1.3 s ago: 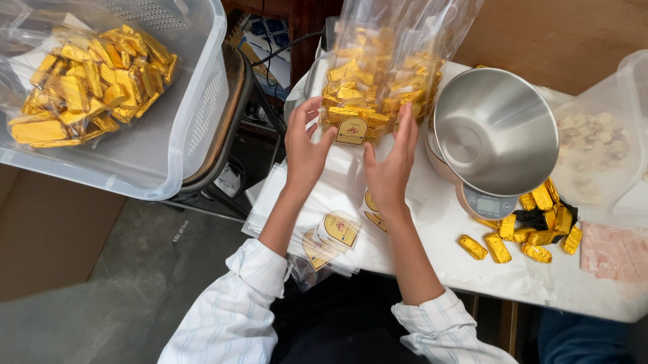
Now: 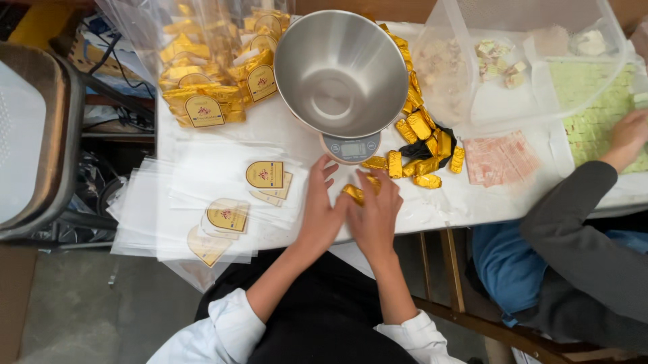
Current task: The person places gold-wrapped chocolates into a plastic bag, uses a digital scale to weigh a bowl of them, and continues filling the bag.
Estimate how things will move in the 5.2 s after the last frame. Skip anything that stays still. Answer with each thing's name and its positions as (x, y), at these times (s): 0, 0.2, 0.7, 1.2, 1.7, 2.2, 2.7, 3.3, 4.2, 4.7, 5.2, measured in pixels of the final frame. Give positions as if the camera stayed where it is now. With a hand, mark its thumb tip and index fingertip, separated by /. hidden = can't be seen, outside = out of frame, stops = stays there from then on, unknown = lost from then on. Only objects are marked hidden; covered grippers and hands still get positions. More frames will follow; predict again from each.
gold-wrapped chocolate: (353, 193) (352, 194) (341, 157) (324, 94) stops
gold-wrapped chocolate: (372, 183) (366, 184) (354, 139) (339, 77) stops
gold-wrapped chocolate: (374, 163) (374, 163) (374, 163) (374, 163) (347, 175) (397, 137) (323, 74) stops
gold-wrapped chocolate: (395, 164) (395, 164) (395, 164) (395, 164) (368, 169) (411, 150) (355, 88) stops
gold-wrapped chocolate: (412, 169) (412, 169) (412, 169) (412, 169) (412, 169) hidden hidden (403, 175) (351, 109) (340, 88) (340, 88)
gold-wrapped chocolate: (428, 166) (428, 166) (428, 166) (428, 166) (428, 166) hidden hidden (415, 173) (382, 135) (350, 98) (350, 98)
gold-wrapped chocolate: (427, 181) (427, 181) (427, 181) (427, 181) (427, 181) (427, 181) (427, 181) hidden hidden (392, 175) (367, 109)
left hand: (341, 199)/(327, 156) (338, 174)/(320, 148) (277, 193)/(274, 172) (270, 192)/(272, 174) (270, 189)/(273, 173) (271, 190)/(274, 174) stops
right hand: (348, 197)/(358, 174) (344, 195)/(348, 177) (395, 166)/(398, 158) (383, 109)/(371, 86) (349, 184)/(353, 166) (393, 149)/(406, 134) (396, 133)/(398, 119) (394, 185)/(396, 175) (336, 101)/(327, 97) (385, 175)/(387, 162) (360, 109)/(353, 94)

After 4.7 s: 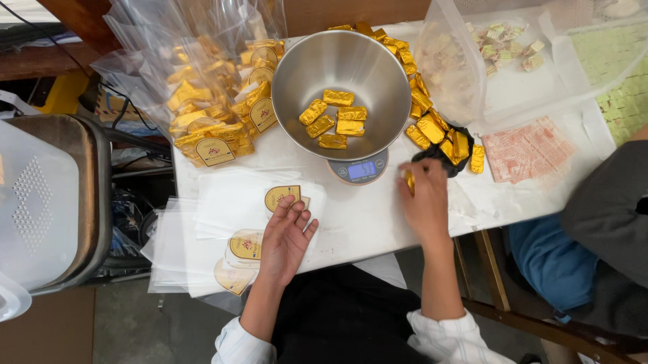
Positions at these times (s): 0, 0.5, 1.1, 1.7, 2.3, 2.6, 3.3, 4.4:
gold-wrapped chocolate: (410, 181) (372, 123) (344, 148) stops
gold-wrapped chocolate: (417, 136) (413, 138) (407, 141) (350, 134) stops
gold-wrapped chocolate: (430, 128) (430, 128) (430, 128) (430, 128) (412, 126) (398, 144) (356, 143) (356, 143)
left hand: (293, 216)/(292, 199) (293, 215)/(293, 198) (292, 214)/(291, 199) (291, 215)/(291, 200) (292, 215)/(292, 199) (292, 214)/(292, 199) (291, 214)/(292, 198) (279, 226)/(278, 205)
right hand: (402, 183)/(403, 170) (364, 125)/(354, 113) (403, 150)/(397, 139) (367, 129)/(349, 110) (414, 136)/(417, 123) (396, 150)/(398, 136) (372, 135)/(366, 109) (396, 140)/(388, 129)

